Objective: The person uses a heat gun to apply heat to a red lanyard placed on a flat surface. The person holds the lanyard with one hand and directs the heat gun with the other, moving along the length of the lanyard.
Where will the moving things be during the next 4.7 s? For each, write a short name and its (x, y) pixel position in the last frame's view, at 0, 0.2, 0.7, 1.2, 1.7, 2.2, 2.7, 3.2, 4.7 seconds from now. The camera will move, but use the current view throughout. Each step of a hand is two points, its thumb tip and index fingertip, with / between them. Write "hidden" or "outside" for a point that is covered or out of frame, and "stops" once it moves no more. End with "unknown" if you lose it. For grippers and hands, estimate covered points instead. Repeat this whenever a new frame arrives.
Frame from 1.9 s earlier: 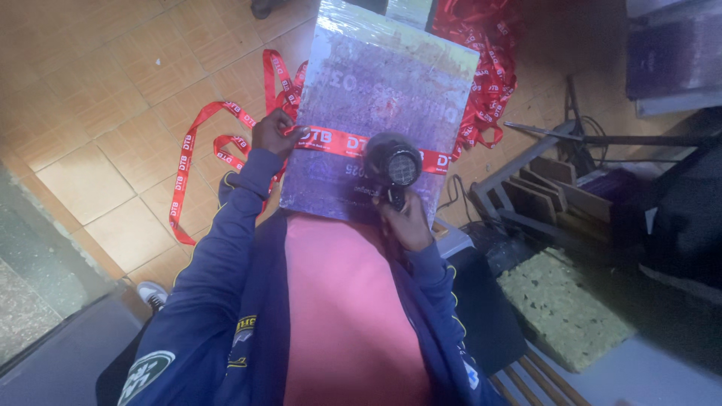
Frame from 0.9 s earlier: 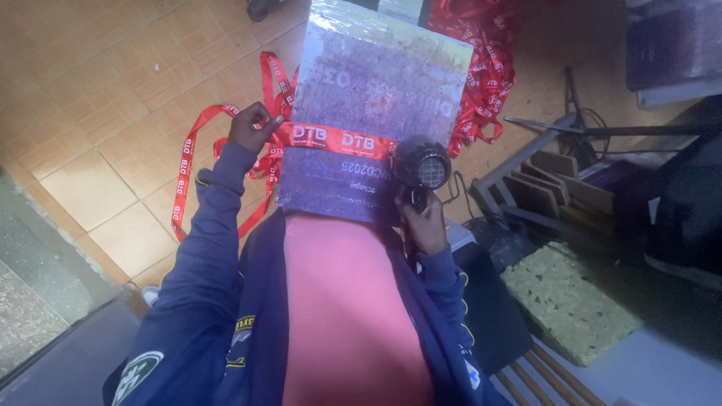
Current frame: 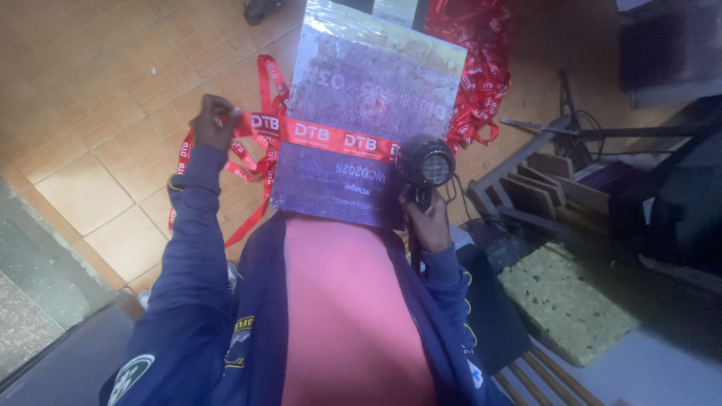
black heat gun: (426, 165) (410, 158) (415, 156) (404, 151) (394, 151) (385, 147) (386, 153) (384, 151) (441, 160)
left hand: (238, 108)/(227, 106) (297, 127)/(280, 104) (302, 126)/(285, 111) (300, 127)/(283, 113) (301, 126)/(283, 112) (302, 127)/(286, 114) (299, 125)/(284, 113) (301, 125)/(284, 114) (301, 124)/(283, 120)
right hand: (400, 196)/(408, 197) (386, 192)/(394, 192) (386, 189)/(394, 191) (380, 186)/(388, 188) (373, 190)/(382, 191) (365, 189)/(372, 187) (363, 191)/(371, 193) (365, 190)/(373, 189) (409, 188)/(416, 192)

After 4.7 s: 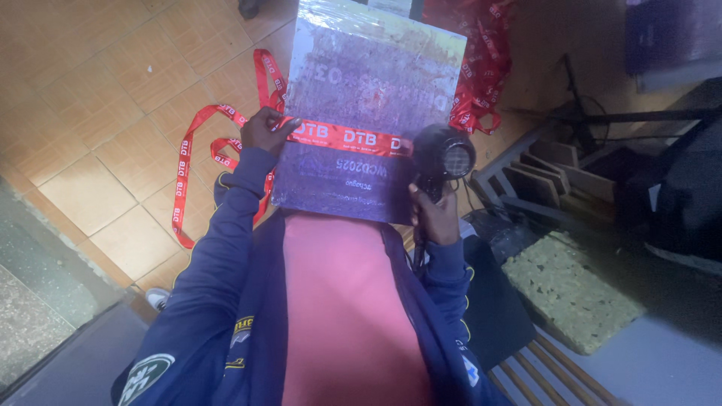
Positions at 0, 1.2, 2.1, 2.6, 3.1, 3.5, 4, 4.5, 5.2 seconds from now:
black heat gun: (442, 156) (445, 157) (383, 143) (433, 159) (408, 152) (392, 152) (439, 157) (434, 155) (385, 154)
left hand: (300, 121)/(281, 117) (301, 120)/(284, 118) (301, 121)/(283, 117) (301, 122)/(284, 119) (299, 120)/(281, 119) (298, 121)/(280, 117) (281, 116)/(266, 116) (236, 101)/(231, 104) (293, 117)/(273, 98)
right hand: (411, 184)/(417, 188) (415, 185)/(423, 188) (363, 183)/(372, 181) (405, 190)/(411, 190) (387, 189)/(394, 189) (372, 189)/(382, 190) (410, 187)/(417, 190) (407, 187)/(414, 190) (370, 192)/(376, 192)

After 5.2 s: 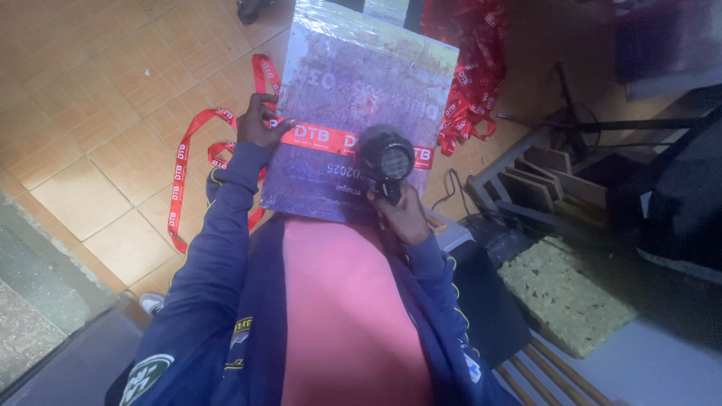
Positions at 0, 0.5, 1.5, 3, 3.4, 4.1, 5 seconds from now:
black heat gun: (386, 158) (393, 165) (407, 161) (414, 164) (434, 170) (441, 174) (410, 155)
left hand: (293, 121)/(273, 101) (292, 124)/(276, 105) (290, 121)/(274, 102) (288, 119)/(275, 103) (297, 121)/(280, 108) (264, 116)/(261, 122) (314, 127)/(279, 89)
right hand: (370, 196)/(377, 196) (373, 203)/(383, 202) (384, 197)/(392, 197) (391, 195)/(397, 196) (405, 199)/(411, 200) (413, 204)/(421, 204) (381, 191)/(392, 193)

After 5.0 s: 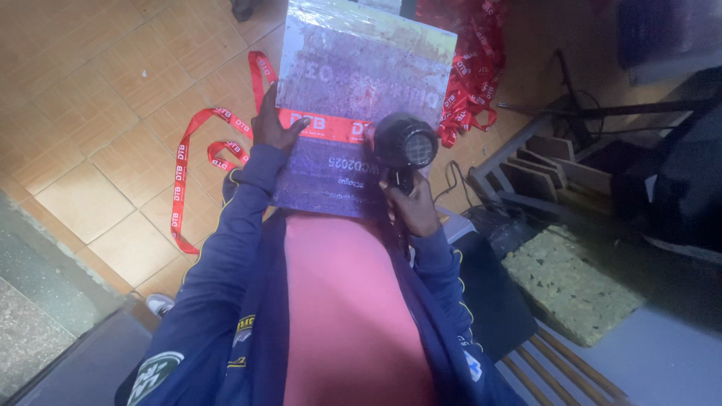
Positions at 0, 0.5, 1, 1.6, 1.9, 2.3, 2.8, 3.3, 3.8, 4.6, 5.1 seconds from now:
black heat gun: (405, 144) (394, 144) (411, 138) (431, 143) (429, 146) (401, 145) (390, 145) (414, 152) (432, 149) (412, 141) (404, 138)
left hand: (309, 119)/(273, 83) (308, 121)/(276, 84) (335, 164)/(336, 132) (346, 167)/(340, 131) (330, 152)/(328, 148) (330, 151)/(325, 152) (331, 152)/(323, 154) (323, 139)/(316, 133) (290, 118)/(268, 111) (252, 114)/(238, 98) (304, 119)/(280, 97)
right hand: (377, 181)/(388, 183) (373, 181)/(384, 182) (385, 174)/(393, 175) (402, 177)/(410, 180) (400, 179)/(408, 181) (378, 183)/(388, 183) (367, 183)/(378, 183) (386, 187)/(394, 190) (403, 182)/(410, 185) (387, 178)/(394, 177) (379, 172)/(387, 172)

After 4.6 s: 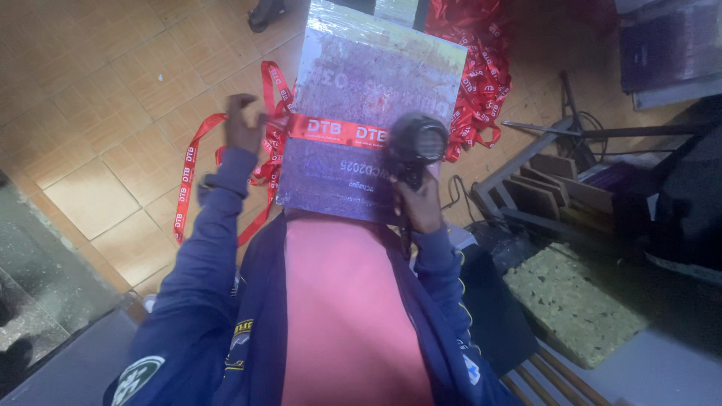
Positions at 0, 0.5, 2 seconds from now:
left hand: (264, 113)/(251, 97) (313, 120)/(292, 97) (314, 124)/(296, 105)

